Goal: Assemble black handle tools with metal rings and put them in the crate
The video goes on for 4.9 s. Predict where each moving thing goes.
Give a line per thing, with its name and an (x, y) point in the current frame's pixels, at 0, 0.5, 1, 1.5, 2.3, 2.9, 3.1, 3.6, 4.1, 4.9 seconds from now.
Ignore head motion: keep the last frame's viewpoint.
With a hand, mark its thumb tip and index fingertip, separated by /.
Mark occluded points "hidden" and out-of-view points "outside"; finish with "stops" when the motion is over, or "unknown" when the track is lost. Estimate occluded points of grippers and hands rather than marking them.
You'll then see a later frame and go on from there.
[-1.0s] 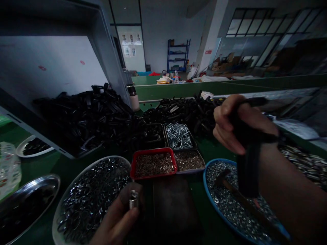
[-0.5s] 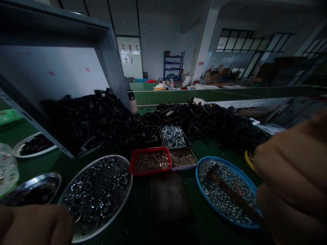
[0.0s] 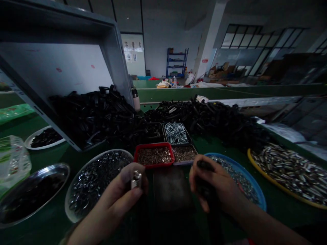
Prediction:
wooden-handled hammer: (234, 189) (234, 189) (234, 189) (234, 189) (234, 189) (234, 189) (234, 189) (238, 190) (213, 199) (226, 186)
black curved handle: (211, 197) (182, 207) (178, 207) (175, 199) (172, 190) (172, 190) (172, 190) (174, 190) stops
black handle with metal sleeve: (136, 182) (165, 191) (168, 189) (168, 181) (162, 190) (162, 190) (165, 189) (166, 188) (168, 188) (167, 184)
left hand: (139, 183)/(141, 175) (170, 194)/(172, 192) (174, 190)/(175, 191) (161, 190)/(169, 181) (156, 151)/(159, 150) (162, 160)/(163, 154) (167, 175)/(172, 174) (172, 179)/(179, 171) (168, 194)/(173, 183) (167, 193)/(173, 182)
right hand: (197, 164)/(198, 171) (176, 180)/(176, 194) (172, 179)/(175, 192) (165, 155)/(168, 155) (173, 160)/(170, 161) (184, 181)/(182, 183) (184, 185)/(180, 182) (220, 179)/(222, 176) (200, 188)/(194, 179) (186, 187)/(179, 181)

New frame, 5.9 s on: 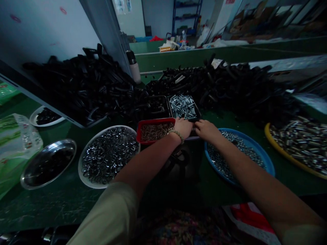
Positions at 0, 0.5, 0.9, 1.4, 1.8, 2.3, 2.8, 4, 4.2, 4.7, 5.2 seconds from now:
wooden-handled hammer: (258, 180) (258, 180) (258, 180) (258, 180) (258, 180) (258, 180) (258, 180) (253, 178) (253, 176) (219, 173) (215, 185)
black handle with metal sleeve: (171, 163) (171, 163) (175, 159) (175, 158) (176, 156) (175, 156) (174, 156) (174, 157) (174, 157) (175, 156) (172, 163)
left hand: (191, 126)/(190, 129) (177, 146)/(178, 145) (179, 159)/(180, 156) (179, 158)/(178, 157) (179, 159)/(177, 157) (177, 166)/(179, 161) (175, 168)/(179, 161) (175, 169)/(180, 159) (175, 169)/(180, 160) (175, 168)/(178, 160) (172, 136)/(172, 131)
right hand: (195, 128)/(195, 128) (193, 128)/(193, 128) (193, 127)/(192, 126) (190, 129)/(189, 128) (191, 130)/(190, 130) (185, 150)/(184, 151) (185, 150)/(184, 151) (221, 154)/(224, 144) (236, 165)/(234, 155) (200, 159)/(193, 147) (199, 170)/(192, 157)

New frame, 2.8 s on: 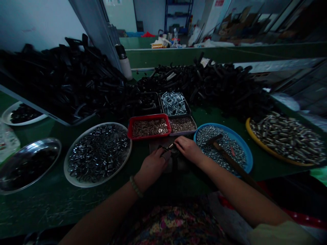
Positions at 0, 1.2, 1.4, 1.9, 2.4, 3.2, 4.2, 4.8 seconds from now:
wooden-handled hammer: (235, 164) (233, 164) (233, 163) (201, 157) (198, 171) (231, 180) (225, 186) (212, 192)
black handle with metal sleeve: (165, 150) (165, 151) (165, 151) (166, 151) (164, 157) (164, 157) (170, 150) (165, 154)
left hand: (166, 162)/(170, 154) (166, 162)/(170, 153) (166, 162)/(170, 153) (166, 162)/(169, 154) (163, 130)/(163, 126) (181, 121)/(181, 122) (171, 158)/(172, 154) (161, 172)/(166, 161)
right hand: (176, 143)/(174, 145) (208, 146)/(211, 137) (221, 155)/(219, 147) (188, 151)/(182, 141) (187, 161)/(181, 150) (207, 156)/(201, 146) (204, 161)/(199, 151) (190, 165)/(185, 156)

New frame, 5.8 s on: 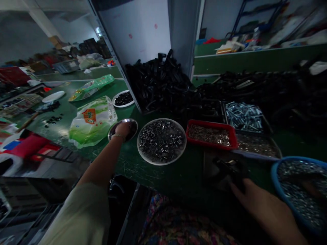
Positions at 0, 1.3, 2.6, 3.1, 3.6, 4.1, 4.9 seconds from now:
black curved handle: (237, 180) (260, 199) hidden (127, 156) stops
black handle with metal sleeve: (222, 171) (236, 173) hidden (119, 156) stops
silver bolt: hidden hidden hidden hidden (244, 112) (226, 151) (234, 180)
small black fitting: hidden hidden hidden hidden (214, 105) (224, 150) (242, 186)
left hand: (131, 126)/(130, 128) (216, 189)/(218, 181) (154, 133)/(153, 127) (214, 110)/(215, 109) (218, 108)/(218, 106) (227, 153)/(223, 148) (234, 183)/(227, 171)
right hand: (233, 184)/(247, 195) (274, 213)/(263, 192) (252, 107)/(249, 106) (233, 116)/(236, 116) (244, 114)/(241, 115) (236, 156)/(228, 150) (232, 182)/(230, 180)

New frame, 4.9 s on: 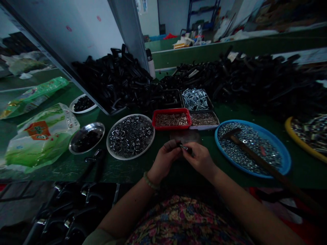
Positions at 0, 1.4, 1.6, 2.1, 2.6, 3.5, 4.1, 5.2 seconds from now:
silver bolt: (184, 148) (187, 146) (221, 147) (284, 162) (220, 149) (204, 141) (198, 139) (204, 152)
small black fitting: (189, 150) hidden (225, 157) (281, 167) (224, 159) (212, 147) (205, 144) (215, 157)
left hand: (182, 150)/(179, 143) (187, 148)/(182, 137) (226, 152)/(220, 138) (248, 155)/(256, 153) (218, 142)/(213, 140) (197, 138)/(201, 143) (185, 109)/(188, 107) (197, 149)/(199, 134)
right hand: (183, 150)/(182, 149) (195, 160)/(186, 151) (230, 162)/(224, 153) (288, 169)/(283, 161) (227, 162)/(222, 155) (214, 147)/(207, 142) (205, 143)/(201, 141) (214, 154)/(209, 151)

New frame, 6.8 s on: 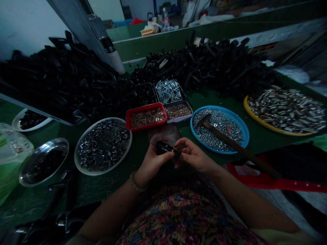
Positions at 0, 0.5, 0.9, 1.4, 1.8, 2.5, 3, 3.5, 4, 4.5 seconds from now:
wooden-handled hammer: (229, 142) (229, 142) (229, 142) (229, 142) (229, 142) (211, 144) (216, 140) (227, 137) stops
black channel-shaped handle: (165, 147) (154, 142) (163, 142) (163, 140) (163, 141) (163, 139) (164, 141) (153, 126) (161, 134) (159, 137)
left hand: (174, 153)/(164, 140) (164, 149)/(154, 125) (166, 148)/(169, 135) (164, 147)/(161, 131) (164, 147)/(160, 130) (164, 147)/(160, 129) (165, 145)/(169, 135) (164, 125)/(157, 118) (166, 135)/(157, 126) (154, 129)/(157, 129)
right hand: (179, 155)/(176, 147) (162, 130)/(164, 130) (149, 114)/(149, 115) (167, 131)/(165, 132) (166, 133)/(165, 134) (196, 133)/(191, 127) (198, 129)/(197, 122) (280, 110)/(279, 112) (281, 103)/(286, 102) (269, 107)/(275, 104)

